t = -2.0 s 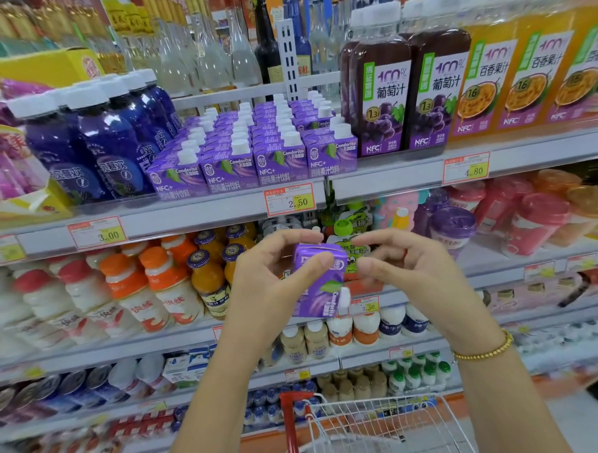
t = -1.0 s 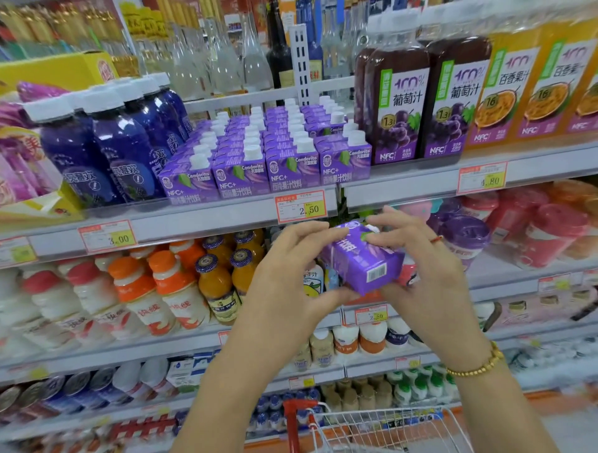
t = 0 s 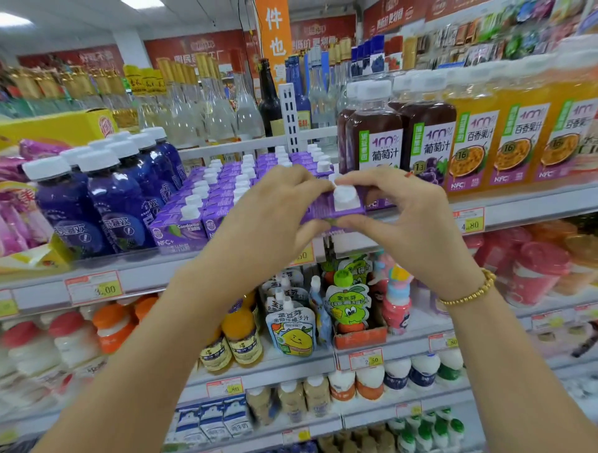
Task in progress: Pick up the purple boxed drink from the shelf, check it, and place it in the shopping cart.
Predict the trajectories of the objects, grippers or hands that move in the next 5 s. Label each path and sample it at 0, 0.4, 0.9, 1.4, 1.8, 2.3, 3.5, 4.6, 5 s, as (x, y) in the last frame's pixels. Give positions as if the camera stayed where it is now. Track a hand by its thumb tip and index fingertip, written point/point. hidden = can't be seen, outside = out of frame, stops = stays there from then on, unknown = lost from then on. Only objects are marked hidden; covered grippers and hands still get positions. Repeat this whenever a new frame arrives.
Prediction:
small purple juice carton: (336, 204) (314, 155) (322, 164) (316, 177) hidden hidden hidden hidden hidden
small purple juice carton: (324, 189) (324, 189) (324, 189) (324, 189) (324, 189) (326, 186) (350, 255) (334, 321) (334, 327)
left hand: (333, 215)/(333, 170) (309, 159)/(306, 140) (323, 168)/(316, 152) (317, 180)/(315, 171) (321, 181)/(321, 171) (333, 179)/(340, 175) (328, 264)/(332, 245) (328, 333)/(313, 291) (315, 311)/(327, 330)
right hand: (336, 217)/(337, 176) (367, 220)/(370, 209) (365, 225)/(370, 212) (366, 226)/(369, 210) (366, 227)/(369, 210) (364, 229)/(369, 212) (352, 273)/(359, 236) (346, 327)/(330, 320) (346, 332)/(344, 313)

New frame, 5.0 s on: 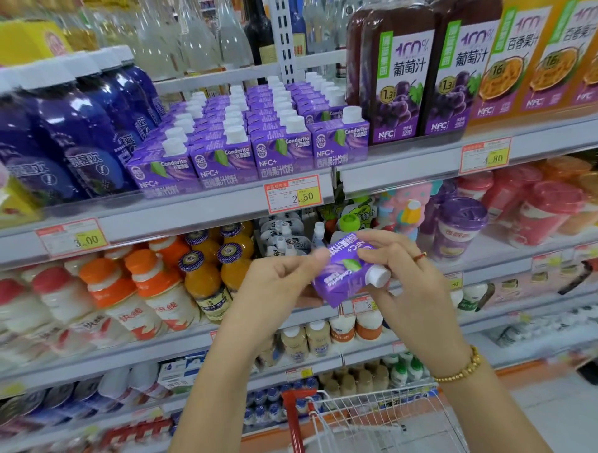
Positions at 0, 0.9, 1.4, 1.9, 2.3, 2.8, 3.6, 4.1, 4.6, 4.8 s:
small purple juice carton: (348, 269) (375, 240) (335, 63) (327, 89) (334, 110) (335, 117) (336, 129) stops
small purple juice carton: (340, 141) (340, 141) (340, 141) (340, 141) (340, 141) (342, 142) (371, 177) (393, 240) (370, 246) (366, 240)
left hand: (329, 252)/(341, 272) (367, 256)/(367, 215) (322, 85)/(318, 65) (326, 89)/(328, 61) (333, 110)/(331, 95) (365, 127)/(345, 115) (338, 151)/(350, 141) (387, 262)/(372, 230) (358, 248)/(344, 209) (351, 244)/(339, 206)
right hand: (360, 274)/(361, 254) (387, 223)/(384, 227) (406, 143)/(410, 124) (394, 180)/(402, 138) (394, 179)/(404, 137) (394, 181)/(404, 137) (396, 193)/(399, 134) (394, 255)/(399, 206) (383, 259)/(366, 246) (375, 261)/(377, 235)

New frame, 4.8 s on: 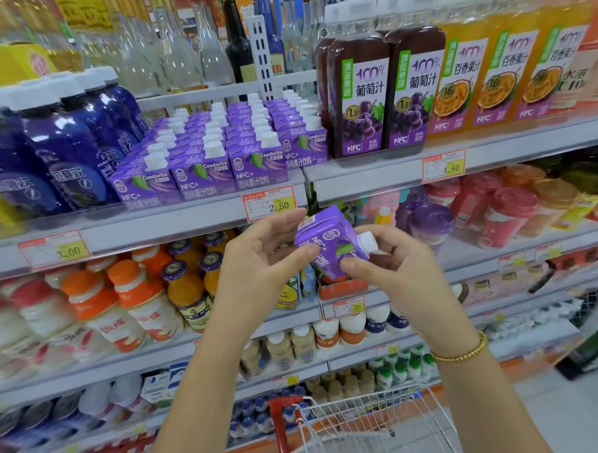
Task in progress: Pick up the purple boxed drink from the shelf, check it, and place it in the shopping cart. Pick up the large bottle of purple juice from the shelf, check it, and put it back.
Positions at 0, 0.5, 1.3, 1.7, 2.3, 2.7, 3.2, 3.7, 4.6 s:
small purple juice carton: (333, 244) (340, 236) (357, 199) (316, 110) (312, 124) (317, 132) (315, 146) (320, 140) (320, 140)
large grape juice bottle: (359, 89) (359, 89) (359, 89) (359, 89) (359, 89) (359, 89) (359, 89) (360, 88) (322, 116)
left hand: (317, 248)/(308, 213) (329, 246)/(321, 232) (320, 205)/(338, 171) (320, 132)/(307, 96) (312, 134)/(302, 99) (317, 138)/(315, 106) (315, 149)/(307, 120) (368, 94)/(337, 86) (332, 135)/(318, 109)
right hand: (340, 263)/(343, 239) (368, 248)/(353, 218) (361, 176)/(346, 189) (374, 171)/(380, 158) (366, 194)/(373, 158) (367, 191)/(374, 157) (367, 195)/(373, 159) (367, 198)/(373, 160) (387, 174)/(377, 158)

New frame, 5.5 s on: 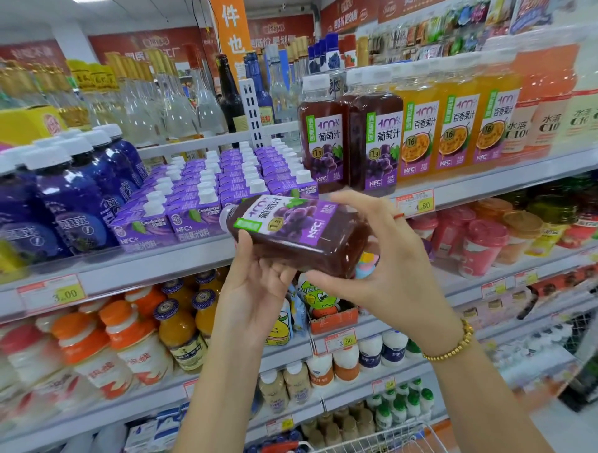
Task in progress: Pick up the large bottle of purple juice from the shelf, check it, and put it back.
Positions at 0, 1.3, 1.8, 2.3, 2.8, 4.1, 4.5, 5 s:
large grape juice bottle: (294, 231) (307, 219) (328, 225) (326, 115) (338, 143) stops
large grape juice bottle: (322, 137) (322, 137) (322, 137) hidden hidden (213, 143) (256, 213) (275, 221)
left hand: (252, 227)/(277, 219) (282, 196)/(286, 196) (293, 181)/(303, 184) (328, 72)/(317, 60) (350, 95)/(338, 108) (148, 130)/(179, 123) (204, 183)/(244, 179) (205, 194)/(237, 187)
right hand: (308, 275)/(327, 197) (351, 226)/(323, 235) (374, 233)/(330, 240) (366, 200)/(370, 186) (358, 213)/(361, 197) (290, 203)/(309, 150) (288, 244)/(299, 159) (312, 269)/(333, 209)

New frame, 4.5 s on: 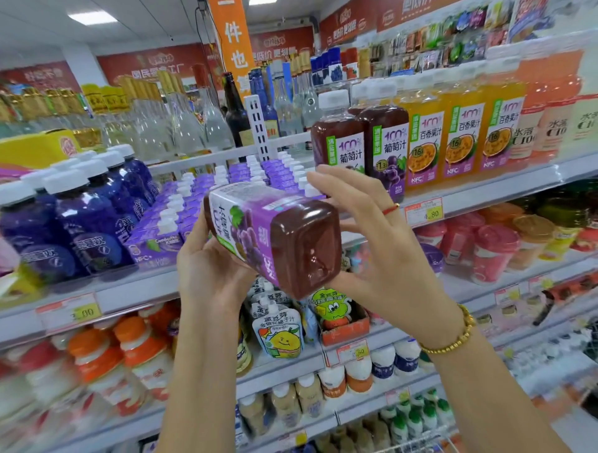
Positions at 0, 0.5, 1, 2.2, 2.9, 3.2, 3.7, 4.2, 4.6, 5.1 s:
large grape juice bottle: (271, 234) (290, 238) (295, 246) (309, 231) (261, 95) (306, 94) (314, 134) hidden hidden hidden
large grape juice bottle: (387, 142) (387, 142) (387, 142) (387, 142) (387, 142) (387, 142) (387, 142) (387, 142) (392, 147) (419, 162)
left hand: (217, 202)/(255, 196) (218, 212)/(248, 203) (231, 221)/(251, 216) (264, 175)/(270, 199) (249, 68)/(235, 62) (310, 69)/(304, 63) (326, 111)/(335, 111) (382, 64)/(367, 54) (414, 87)/(369, 85) (410, 95)/(364, 98)
right hand: (301, 261)/(311, 178) (326, 285)/(344, 224) (331, 293)/(344, 221) (365, 221)/(323, 271) (366, 225)/(375, 213) (371, 224)/(381, 208) (378, 223)/(384, 210) (381, 222)/(386, 208) (400, 234)/(402, 218) (455, 238)/(481, 192)

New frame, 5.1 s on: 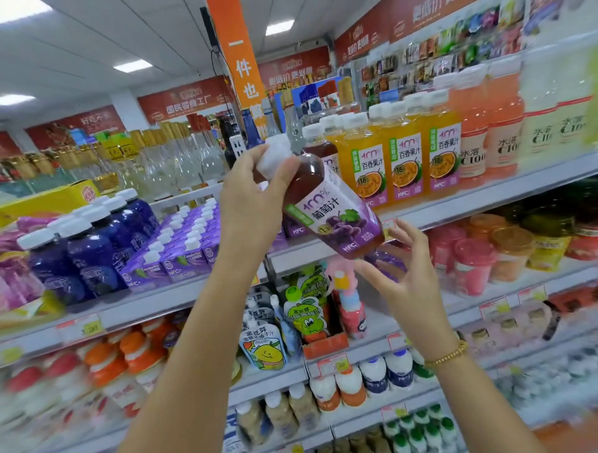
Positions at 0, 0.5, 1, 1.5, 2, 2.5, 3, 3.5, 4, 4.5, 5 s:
large grape juice bottle: (323, 200) (280, 346) (263, 415) (308, 423) (330, 388) (324, 354) (327, 259) (335, 163) (330, 179) stops
large grape juice bottle: (322, 152) (322, 152) (322, 152) (322, 152) (322, 152) (322, 152) (322, 152) (318, 154) (313, 155) (309, 156) (289, 107)
left hand: (298, 153)/(278, 152) (218, 312)/(235, 316) (196, 372)/(212, 372) (272, 409)/(296, 420) (268, 382)/(280, 364) (283, 299)/(267, 327) (302, 206)/(285, 221) (352, 114)/(334, 112) (337, 138)/(313, 141) (308, 144)/(321, 122) (283, 83)/(275, 82)
right hand: (358, 263)/(391, 220) (313, 399)/(310, 333) (293, 431)/(289, 411) outside/(293, 396) (375, 368)/(373, 423) (329, 423)/(343, 356) (329, 315)/(361, 274) (348, 218)/(361, 194) (352, 224)/(359, 210) (338, 221)/(346, 199) (331, 219)/(339, 190)

